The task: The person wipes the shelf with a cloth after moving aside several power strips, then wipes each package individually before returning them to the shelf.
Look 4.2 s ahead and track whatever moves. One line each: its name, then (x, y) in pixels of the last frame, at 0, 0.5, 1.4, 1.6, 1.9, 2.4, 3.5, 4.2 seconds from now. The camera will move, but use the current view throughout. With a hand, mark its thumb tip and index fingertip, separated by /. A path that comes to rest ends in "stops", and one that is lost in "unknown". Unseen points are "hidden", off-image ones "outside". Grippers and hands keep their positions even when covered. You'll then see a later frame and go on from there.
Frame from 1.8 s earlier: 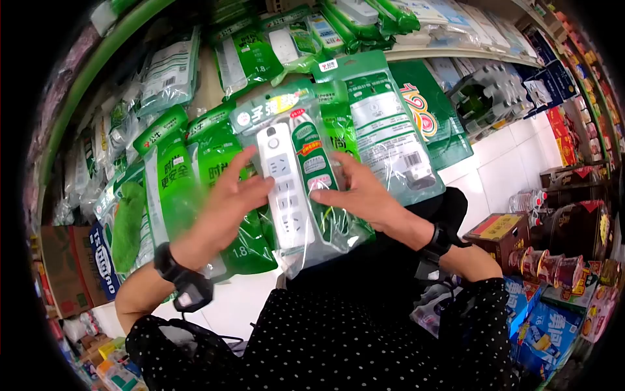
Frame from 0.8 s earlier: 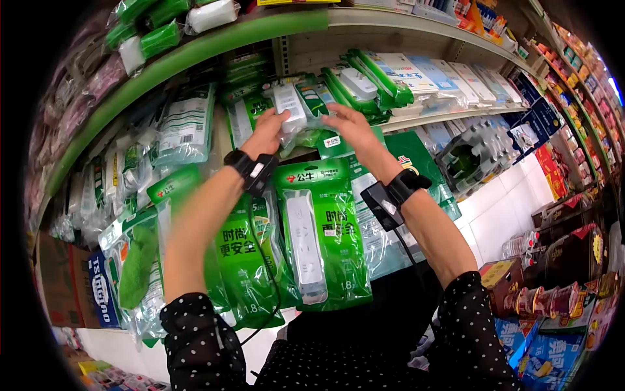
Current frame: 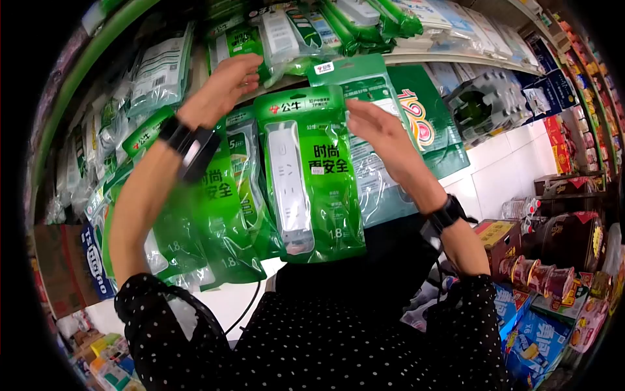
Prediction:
power strip in bright green package: (308, 176) (308, 176) (352, 189) (354, 212) (370, 200) (374, 140) (241, 54) (225, 30)
left hand: (259, 60)/(258, 58) (287, 178)/(279, 162) (310, 197)/(351, 140) (326, 199)/(401, 143) (341, 186)/(401, 137) (337, 163)/(326, 111) (216, 74)/(219, 60) (362, 148)/(359, 145)
right hand: (349, 126)/(347, 105) (360, 211)/(361, 181) (374, 183)/(355, 184) (374, 211)/(356, 212) (400, 197)/(378, 197) (420, 135)/(392, 125) (407, 148)/(408, 127) (393, 150)/(393, 129)

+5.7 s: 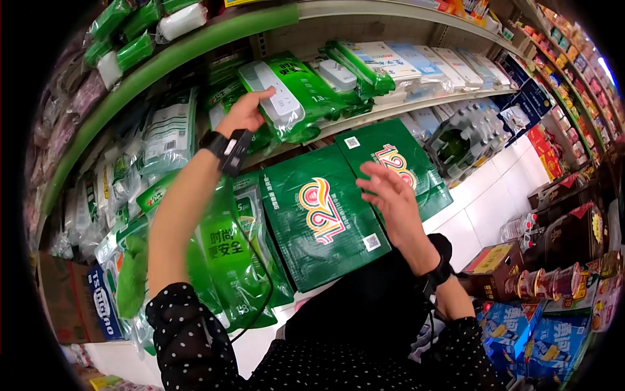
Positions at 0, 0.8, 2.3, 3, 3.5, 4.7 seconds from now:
power strip in bright green package: (225, 249) (225, 249) (208, 262) (240, 212) (229, 129) (238, 111)
left hand: (273, 90)/(279, 88) (268, 93)/(259, 104) (188, 228)/(179, 208) (219, 206)/(231, 193) (220, 137)/(221, 132) (236, 111)/(212, 114)
right hand: (375, 177)/(368, 165) (371, 200)/(364, 194) (216, 289)/(223, 259) (281, 208)/(283, 164) (291, 157)/(295, 139) (337, 189)/(330, 183)

